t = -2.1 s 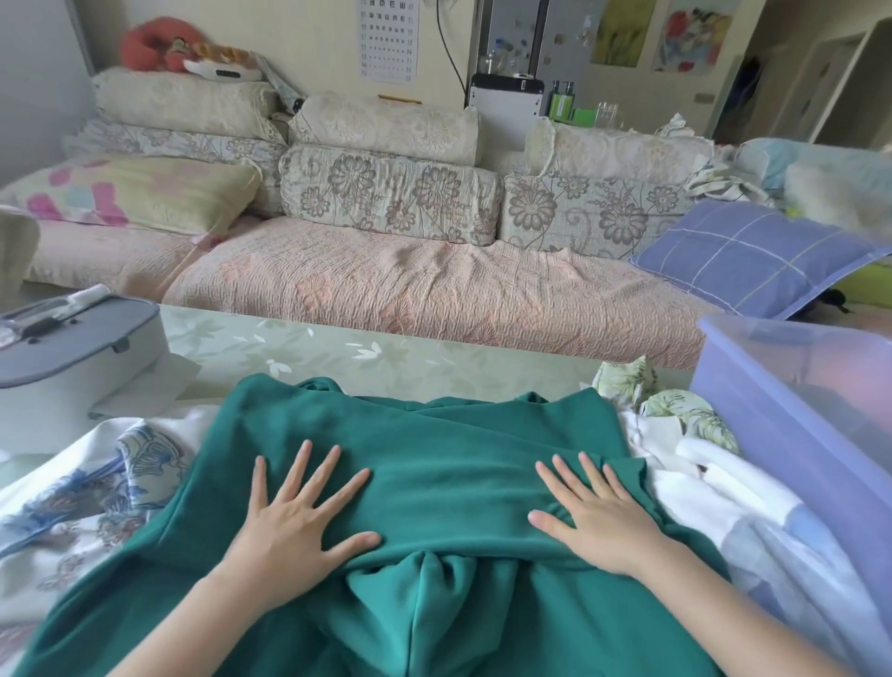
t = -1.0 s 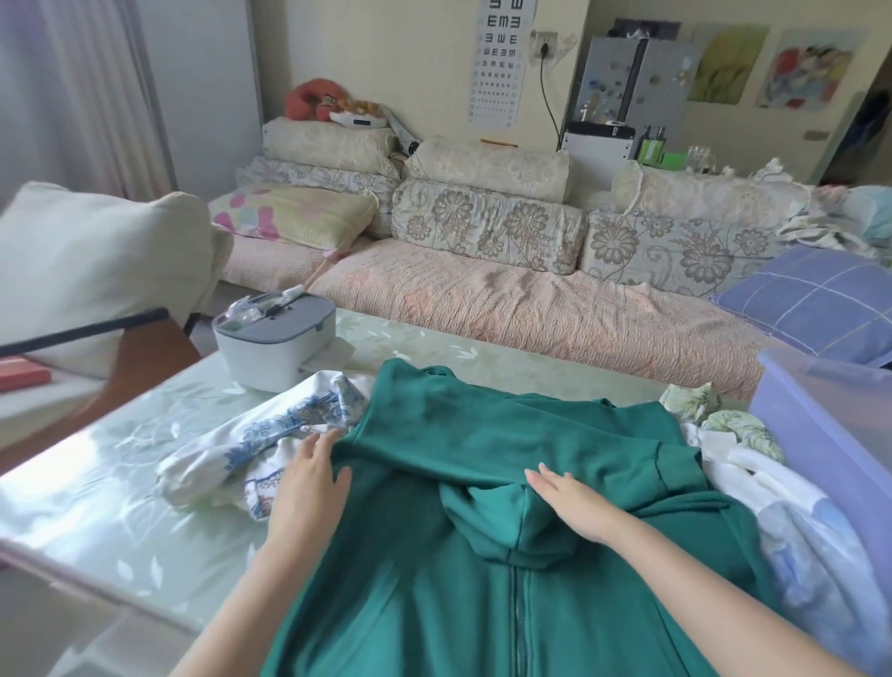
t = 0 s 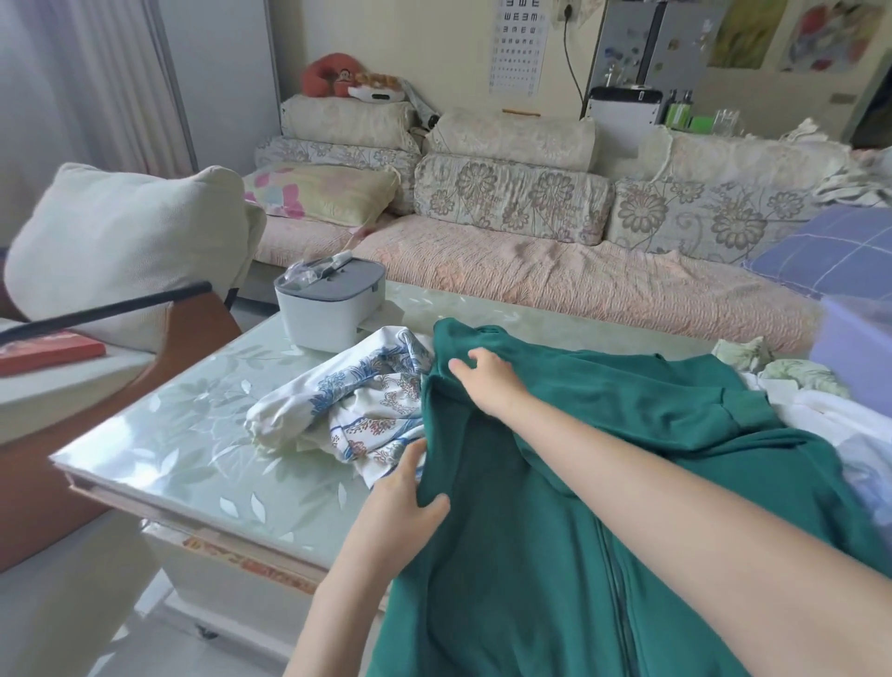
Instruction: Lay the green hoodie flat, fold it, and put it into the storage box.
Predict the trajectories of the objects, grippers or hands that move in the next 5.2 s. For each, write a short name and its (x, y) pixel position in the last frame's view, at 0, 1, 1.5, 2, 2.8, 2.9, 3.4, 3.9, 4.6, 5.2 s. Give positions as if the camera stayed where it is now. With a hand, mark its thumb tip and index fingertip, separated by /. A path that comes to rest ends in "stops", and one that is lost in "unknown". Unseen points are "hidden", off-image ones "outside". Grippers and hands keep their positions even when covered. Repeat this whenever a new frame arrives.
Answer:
green zip hoodie: (592, 523) (590, 527) (657, 519) (672, 512) (666, 505) (666, 502) (667, 510) (676, 550) (722, 583) (721, 586)
left hand: (442, 492)/(445, 440) (485, 475)/(475, 413) (618, 483)/(613, 418) (615, 534)/(595, 471) (565, 464)/(529, 426) (540, 457)/(506, 435) (570, 503)/(546, 438) (521, 504)/(496, 473) (541, 660)/(528, 672) outside/(524, 660)
right hand: (454, 359)/(468, 359) (453, 368)/(457, 359) (578, 344)/(580, 319) (597, 397)/(598, 375) (586, 396)/(593, 378) (597, 381)/(615, 362) (587, 387)/(586, 362) (620, 462)/(625, 420) outside/(721, 637) outside

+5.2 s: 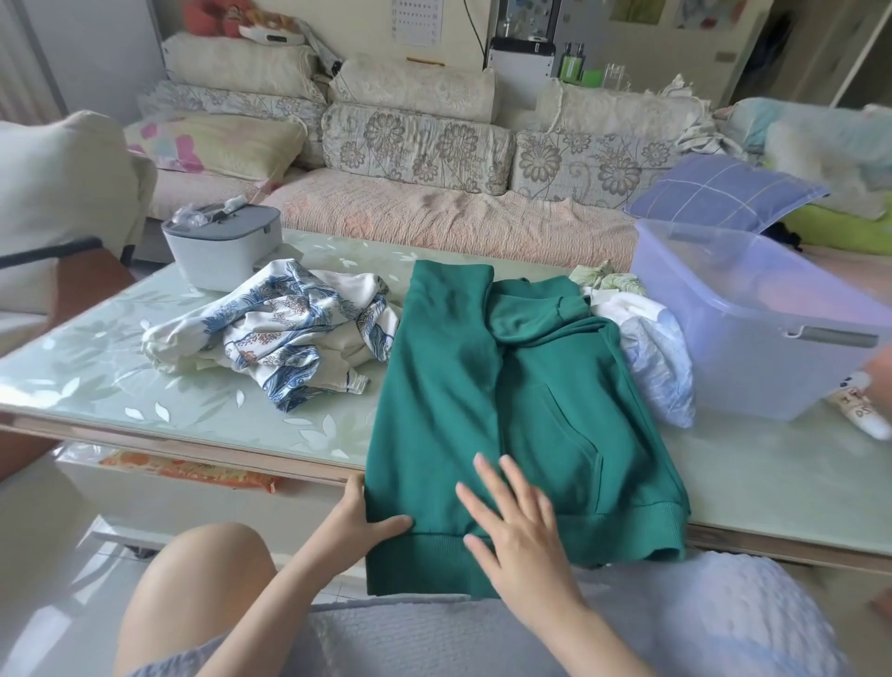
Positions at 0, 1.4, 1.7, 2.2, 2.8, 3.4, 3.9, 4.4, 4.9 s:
green zip hoodie: (513, 412) (517, 378) (526, 379) (520, 365) (516, 367) (475, 369) (458, 373) (465, 370) (464, 368)
left hand: (410, 520)/(384, 484) (500, 302)/(491, 312) (584, 302)/(562, 304) (589, 307)/(563, 291) (567, 302)/(551, 303) (464, 291)/(464, 298) (492, 295)/(490, 278) (483, 298)/(478, 281) (477, 295)/(474, 278)
right hand: (466, 540)/(462, 489) (605, 377)/(622, 390) (618, 362)/(624, 382) (607, 352)/(628, 369) (580, 347)/(576, 308) (468, 396)/(464, 395) (513, 319)/(500, 316) (489, 270)/(493, 271) (495, 248)/(502, 253)

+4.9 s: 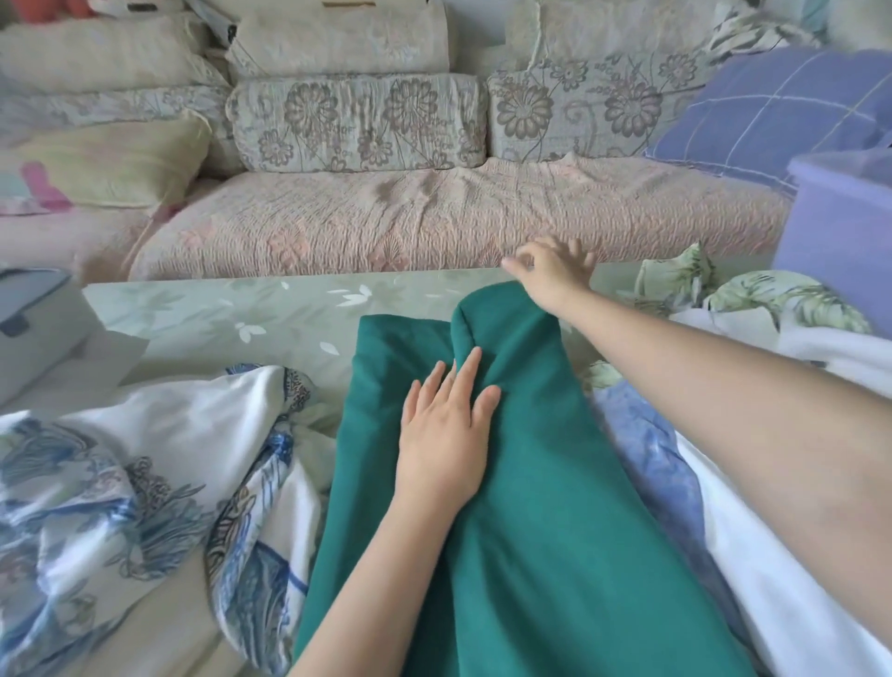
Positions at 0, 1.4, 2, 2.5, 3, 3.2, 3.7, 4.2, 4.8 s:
green zip hoodie: (488, 523) (499, 556) outside hidden outside outside hidden outside outside
left hand: (491, 382)/(475, 340) (527, 396)/(516, 370) outside outside unknown
right hand: (502, 261)/(514, 265) (514, 428)/(502, 380) outside unknown

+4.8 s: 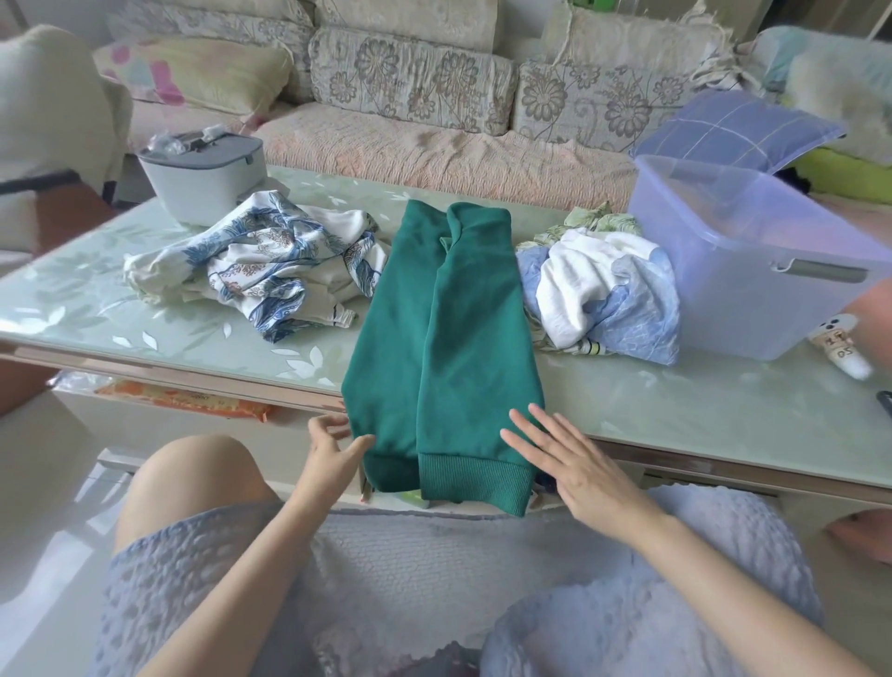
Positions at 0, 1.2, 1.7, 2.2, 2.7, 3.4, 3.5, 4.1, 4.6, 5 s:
green zip hoodie: (443, 346) (450, 341) (454, 313) stops
left hand: (370, 434)/(347, 422) (373, 420)/(396, 393) (391, 327)/(372, 344) (404, 358)/(405, 334) (397, 323)/(384, 301) (449, 326)/(441, 306) (457, 328)/(452, 304) (464, 328)/(474, 310) (450, 322)/(452, 304) (454, 320)/(452, 308)
right hand: (573, 471)/(508, 424) (555, 430)/(502, 420) (522, 339)/(531, 339) (508, 381)/(500, 342) (516, 335)/(527, 317) (495, 306)/(490, 308) (492, 308)/(486, 308) (462, 320)/(461, 321) (461, 289)/(454, 307) (496, 320)/(515, 322)

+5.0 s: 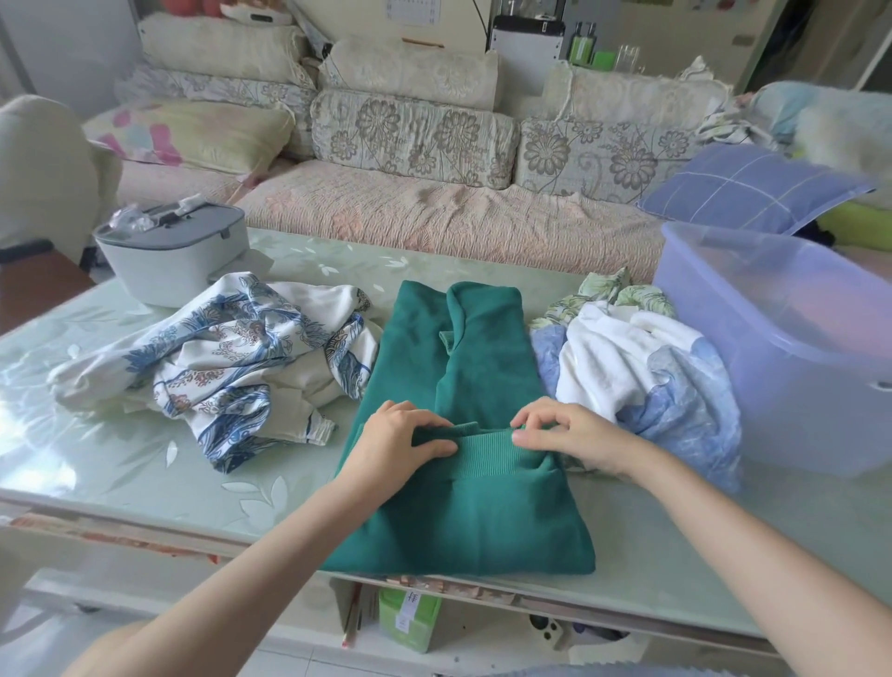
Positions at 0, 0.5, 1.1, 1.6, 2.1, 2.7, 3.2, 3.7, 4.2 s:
left hand: (456, 442)/(454, 423) (450, 424)/(443, 426) (458, 419)/(444, 428) (460, 447)/(457, 439) (368, 570)/(387, 484) (380, 425)/(363, 417) (387, 463)/(398, 437) (366, 488)/(402, 420) (386, 368)/(350, 361)
right hand: (510, 444)/(535, 452) (525, 431)/(553, 448) (532, 464)/(556, 447) (537, 491)/(497, 476) (537, 607)/(522, 499) (557, 469)/(535, 468) (536, 478)/(517, 444) (532, 510)/(533, 455) (547, 381)/(542, 397)

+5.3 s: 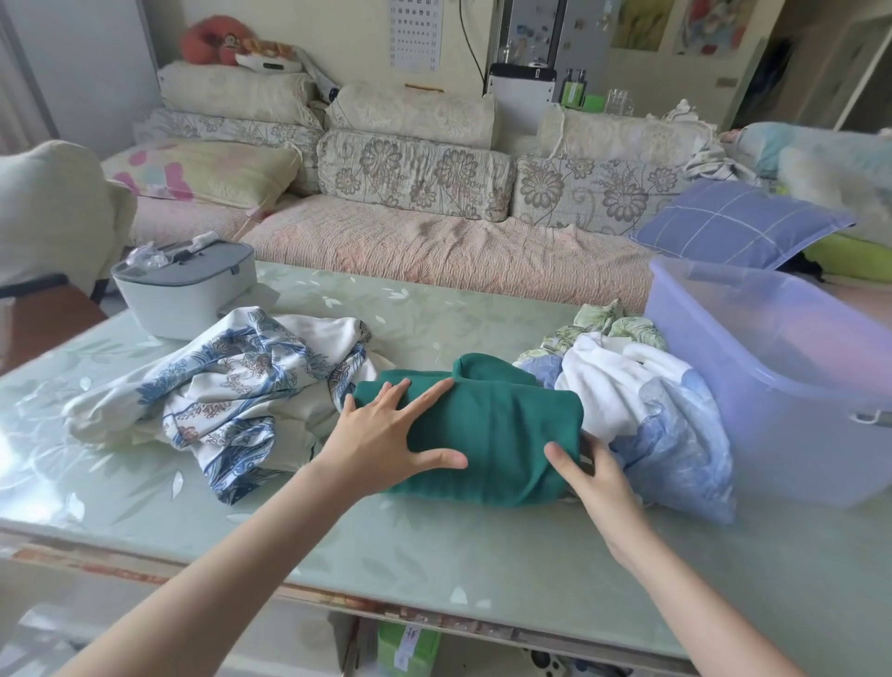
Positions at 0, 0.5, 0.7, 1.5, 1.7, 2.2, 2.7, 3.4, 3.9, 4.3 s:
green zip hoodie: (474, 433) (468, 427) (478, 428) (472, 422) (465, 420) (469, 417) (469, 399) (462, 401) (467, 412) (464, 443)
left hand: (464, 456)/(449, 372) (474, 413)/(445, 368) (480, 411)/(452, 369) (473, 430)/(453, 362) (425, 401)/(396, 361) (410, 384)/(397, 357) (406, 353)/(393, 335) (400, 362)/(356, 336) (415, 373)/(380, 357) (380, 401)/(372, 394)
right hand: (539, 446)/(549, 433) (547, 481)/(559, 490) (562, 480)/(574, 486) (523, 503)/(522, 387) (518, 496)/(521, 388) (521, 397)/(518, 371) (513, 355)/(507, 351) (504, 409)/(511, 348) (510, 374)/(503, 378) (525, 419)/(512, 399)

